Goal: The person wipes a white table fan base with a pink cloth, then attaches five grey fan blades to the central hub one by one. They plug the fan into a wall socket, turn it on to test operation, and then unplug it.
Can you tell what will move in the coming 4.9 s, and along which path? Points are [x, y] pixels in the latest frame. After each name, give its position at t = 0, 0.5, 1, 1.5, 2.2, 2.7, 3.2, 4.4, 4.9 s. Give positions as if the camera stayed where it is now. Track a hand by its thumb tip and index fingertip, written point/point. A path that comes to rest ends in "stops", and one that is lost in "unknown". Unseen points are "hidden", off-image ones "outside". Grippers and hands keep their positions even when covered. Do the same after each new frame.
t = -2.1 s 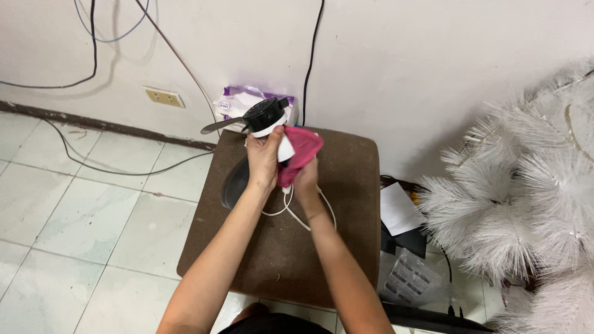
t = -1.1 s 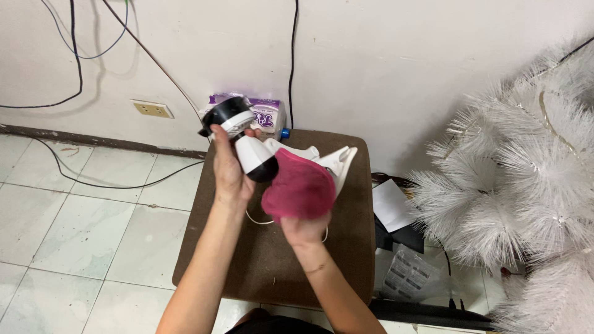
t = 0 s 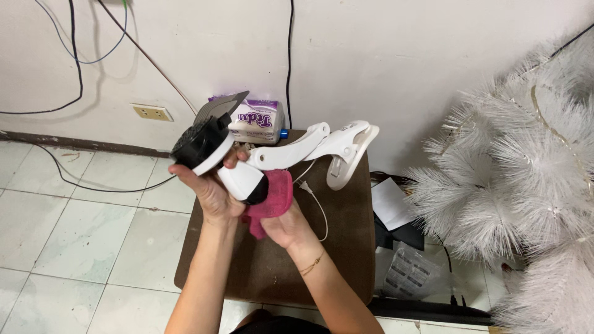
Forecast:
white clip fan with black hub: [260, 162] [278, 169] [272, 185] [264, 176] [261, 186] [260, 192] [261, 190] [233, 178] [213, 182]
pink cloth: [273, 197] [304, 168] [302, 174] [291, 196] [303, 185] [296, 197] [333, 188] [315, 180] [362, 158]
left hand: [169, 173]/[220, 137] [265, 219]/[267, 176] [190, 198]/[240, 180] [173, 190]/[219, 180] [169, 201]/[220, 185] [184, 218]/[236, 185] [223, 230]/[228, 185] [159, 210]/[209, 174] [117, 222]/[170, 186]
right hand: [271, 181]/[252, 168] [306, 157]/[282, 154] [324, 157]/[315, 154] [308, 172]/[291, 164] [314, 165]/[309, 155] [309, 168]/[294, 164] [356, 174]/[347, 163] [334, 169]/[322, 157] [384, 128]/[375, 102]

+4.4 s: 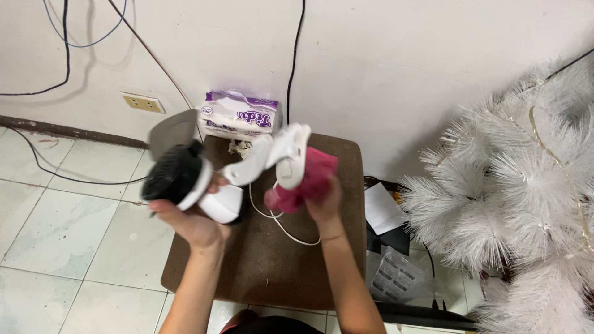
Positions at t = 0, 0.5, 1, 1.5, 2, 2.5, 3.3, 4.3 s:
white clip fan with black hub: [227, 176] [207, 179] [213, 183] [222, 182] [214, 174] [217, 182] [260, 197] [277, 227]
pink cloth: [308, 180] [357, 162] [338, 152] [332, 155] [315, 181] [336, 160] [350, 149] [320, 169]
left hand: [150, 207]/[202, 171] [104, 217]/[162, 181] [121, 204]/[176, 178] [105, 206]/[170, 173] [100, 201]/[156, 166] [113, 196]/[175, 164] [248, 214]/[250, 186] [262, 232]/[279, 205]
right hand: [328, 170]/[315, 158] [380, 133]/[372, 107] [351, 111]/[343, 117] [335, 133]/[337, 130] [322, 180]/[324, 175] [344, 159]/[340, 153] [354, 141]/[369, 128] [332, 209]/[314, 186]

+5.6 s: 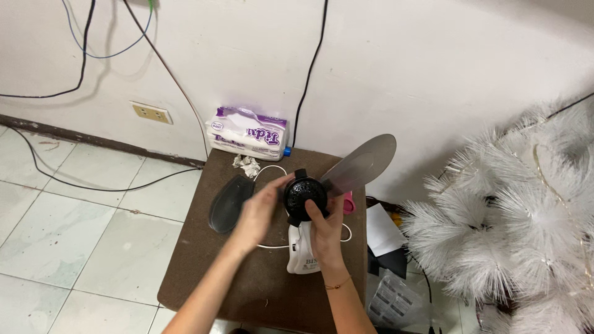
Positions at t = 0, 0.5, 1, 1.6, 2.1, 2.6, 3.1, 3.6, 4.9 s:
white clip fan with black hub: [304, 209] [305, 214] [306, 218] [300, 218] [295, 219] [294, 219] [294, 218] [287, 216] [289, 217]
grey fan blade: [229, 203] [234, 200] [232, 203] [227, 221] [229, 150] [251, 144] [257, 144] [265, 140] [265, 145]
left hand: [273, 188]/[285, 180] [248, 222]/[218, 195] [249, 224]/[213, 195] [218, 213]/[209, 201] [192, 122]/[212, 115] [218, 110]/[237, 117] [225, 111]/[243, 111] [256, 126]/[261, 122] [256, 134]/[272, 136]
right hand: [309, 202]/[325, 178] [311, 207]/[329, 181] [313, 211]/[331, 184] [305, 211]/[310, 186] [301, 214]/[311, 186] [298, 214]/[310, 185] [297, 214]/[308, 187] [292, 210]/[307, 186] [306, 194]/[312, 181]

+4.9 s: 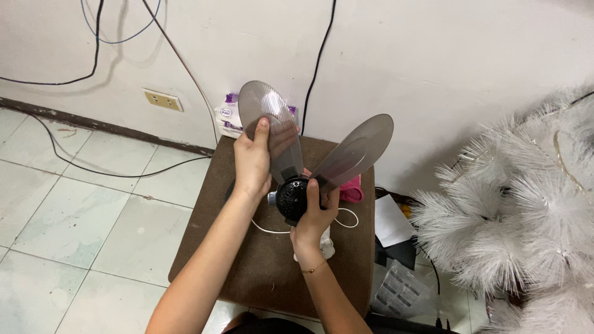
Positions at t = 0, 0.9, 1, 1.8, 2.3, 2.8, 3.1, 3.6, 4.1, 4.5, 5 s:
white clip fan with black hub: [296, 203] [303, 194] [304, 194] [304, 195] [306, 194] [309, 194] [308, 195] [308, 195] [307, 195] [307, 195] [303, 198]
grey fan blade: [272, 128] [315, 118] [315, 118] [317, 118] [319, 118] [320, 117] [318, 118] [317, 117] [317, 117] [317, 117] [315, 122]
grey fan blade: [230, 192] [244, 188] [244, 189] [244, 199] [246, 197] [242, 187] [239, 175] [236, 162] stops
left hand: [264, 118]/[281, 121] [252, 210]/[226, 185] [251, 213]/[224, 186] [235, 198]/[227, 198] [236, 194]/[229, 195] [214, 175]/[219, 178] [207, 155]/[216, 160] [203, 138]/[210, 145] [204, 139]/[210, 143] [208, 138]/[214, 141] [232, 153]/[236, 154]
right hand: [313, 180]/[320, 168] [327, 184]/[332, 174] [328, 184]/[332, 175] [329, 184]/[331, 176] [332, 184]/[336, 173] [334, 184]/[335, 174] [335, 183]/[335, 174] [333, 184]/[333, 175] [334, 184]/[334, 174] [335, 184]/[336, 175] [327, 187]/[330, 178]

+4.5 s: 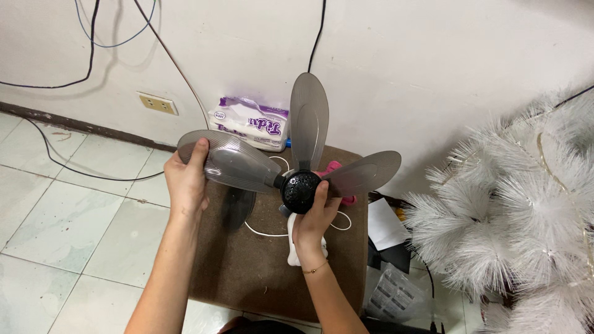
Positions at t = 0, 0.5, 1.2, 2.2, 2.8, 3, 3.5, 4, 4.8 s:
white clip fan with black hub: [300, 196] [296, 199] [297, 200] [288, 195] [280, 199] stops
grey fan blade: [309, 120] [306, 125] [314, 125] [316, 127] [352, 166] [356, 175] [359, 183] stops
grey fan blade: [228, 161] [228, 163] [231, 164] [233, 141] [277, 123] [289, 125] [297, 130] stops
grey fan blade: [237, 209] [237, 209] [237, 209] [237, 209] [237, 209] [237, 209] [238, 195] [235, 193] [221, 165]
left hand: [202, 140]/[208, 143] [226, 155]/[229, 156] [242, 158]/[252, 157] [240, 137]/[252, 140] [283, 125]/[284, 135] [271, 115]/[287, 134] [249, 210]/[222, 193] [231, 206]/[219, 193] [212, 168]/[200, 159]
right hand: [326, 185]/[327, 176] [319, 188]/[322, 180] [321, 194]/[331, 185] [286, 209]/[304, 181] [276, 184]/[300, 176] [279, 183]/[299, 181] [291, 181]/[305, 187] [297, 177]/[305, 189] [288, 186]/[306, 194]

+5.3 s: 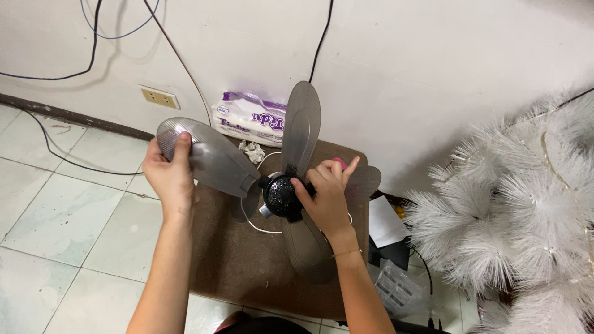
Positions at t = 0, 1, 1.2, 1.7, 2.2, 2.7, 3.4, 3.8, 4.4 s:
white clip fan with black hub: [282, 198] [279, 198] [280, 198] [280, 198] [281, 199] [277, 197] [278, 197] [281, 193] [297, 192]
grey fan blade: [361, 183] [358, 184] [359, 186] [359, 185] [357, 190] [352, 188] [349, 187] [351, 181] [349, 145]
grey fan blade: [301, 127] [298, 128] [301, 128] [301, 129] [303, 129] [299, 128] [302, 128] [301, 123] [283, 114]
grey fan blade: [210, 156] [222, 153] [219, 152] [215, 152] [219, 153] [218, 154] [220, 150] [217, 153] [221, 183]
left hand: [184, 133]/[183, 136] [203, 131]/[196, 130] [196, 131]/[195, 132] [191, 131]/[191, 132] [209, 143]/[208, 143] [210, 144]/[204, 142] [213, 145]/[209, 141] [209, 144]/[209, 147] [199, 154]/[209, 147]
right hand: [291, 181]/[308, 188] [288, 181]/[305, 189] [291, 180]/[306, 187] [290, 182]/[305, 187] [300, 171]/[304, 182] [298, 166]/[301, 178] [297, 167]/[298, 177] [278, 186]/[303, 170] [282, 210]/[286, 174]

